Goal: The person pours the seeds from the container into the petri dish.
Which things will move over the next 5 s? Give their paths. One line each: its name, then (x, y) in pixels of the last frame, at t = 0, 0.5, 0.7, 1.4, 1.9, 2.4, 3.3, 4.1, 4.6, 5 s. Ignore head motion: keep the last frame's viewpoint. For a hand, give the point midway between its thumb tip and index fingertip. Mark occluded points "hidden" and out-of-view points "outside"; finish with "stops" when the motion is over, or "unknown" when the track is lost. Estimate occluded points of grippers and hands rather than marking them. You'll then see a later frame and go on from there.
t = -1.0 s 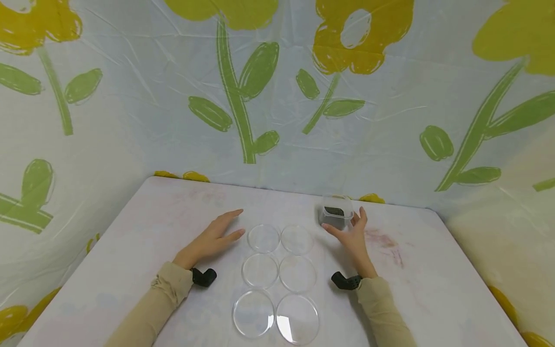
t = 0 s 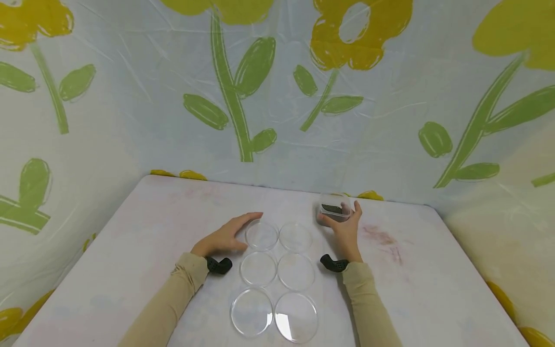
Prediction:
clear plastic seed container: (333, 210) (333, 211) (332, 211) (329, 208) (319, 205) (302, 204) (286, 209) (280, 213) stops
right hand: (348, 207) (346, 208) (345, 209) (339, 206) (328, 202) (311, 202) (296, 208) (292, 208) stops

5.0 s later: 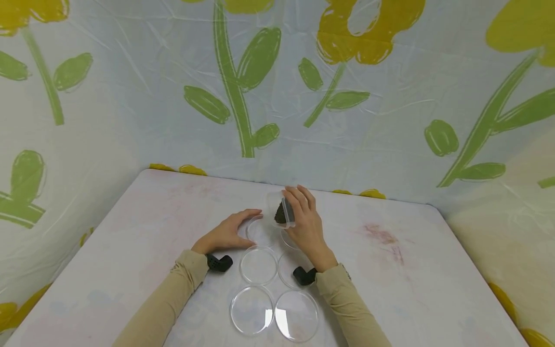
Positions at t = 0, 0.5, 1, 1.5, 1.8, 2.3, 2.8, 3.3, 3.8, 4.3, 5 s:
clear plastic seed container: (281, 210) (279, 212) (278, 212) (277, 213) (277, 213) (276, 213) (276, 213) (277, 213) (280, 210) (286, 206) (310, 201)
right hand: (291, 204) (292, 206) (294, 207) (295, 208) (295, 208) (294, 208) (293, 208) (293, 207) (293, 205) (297, 205) (319, 199)

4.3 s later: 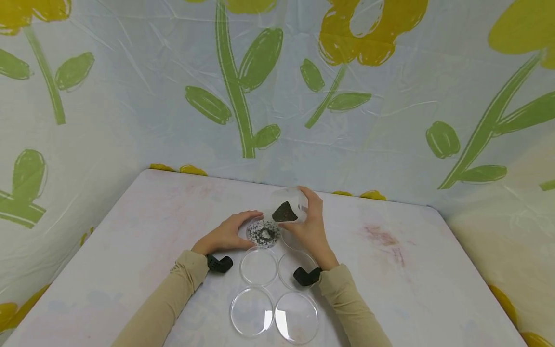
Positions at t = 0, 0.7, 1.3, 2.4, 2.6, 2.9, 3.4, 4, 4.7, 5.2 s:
clear plastic seed container: (287, 207) (311, 202) (331, 205) (333, 212) stops
right hand: (297, 206) (320, 200) (339, 203) (352, 213) (351, 217) (346, 229) (324, 239) (316, 238) stops

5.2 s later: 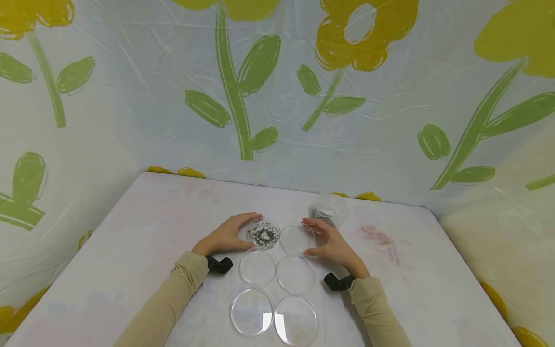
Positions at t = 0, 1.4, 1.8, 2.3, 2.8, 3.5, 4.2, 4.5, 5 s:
clear petri dish lid: (297, 240) (295, 237) (291, 234) (282, 228) (273, 226) (261, 227) (261, 231) stops
left hand: (268, 232) (268, 229) (269, 229) (268, 228) (268, 228) (268, 227) (266, 228) (264, 229) (251, 240)
right hand: (313, 236) (303, 228) (300, 224) (291, 221) (276, 222) (263, 228) (261, 231) (267, 225) (290, 208)

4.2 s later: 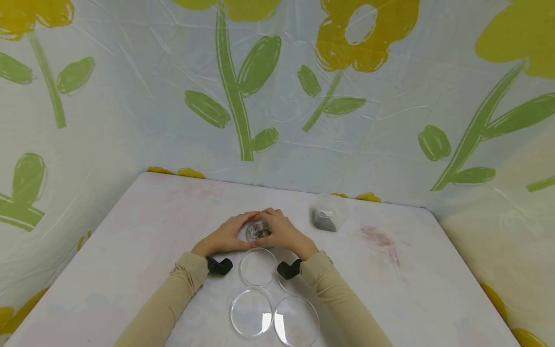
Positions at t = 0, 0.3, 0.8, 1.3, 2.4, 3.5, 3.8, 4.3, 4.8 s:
left hand: (266, 229) (264, 229) (251, 240) (250, 259) (260, 266) stops
right hand: (261, 232) (267, 226) (290, 209) (330, 192) (350, 210) (345, 211) (346, 208) (343, 204) (334, 209)

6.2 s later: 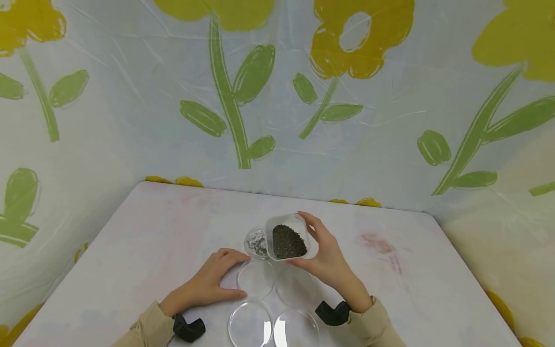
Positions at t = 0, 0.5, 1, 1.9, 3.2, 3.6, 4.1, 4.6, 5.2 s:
clear plastic seed container: (287, 237) (284, 242) (280, 245) (274, 249) (269, 254) (269, 255) (269, 256) stops
right hand: (301, 238) (295, 241) (292, 243) (288, 246) stops

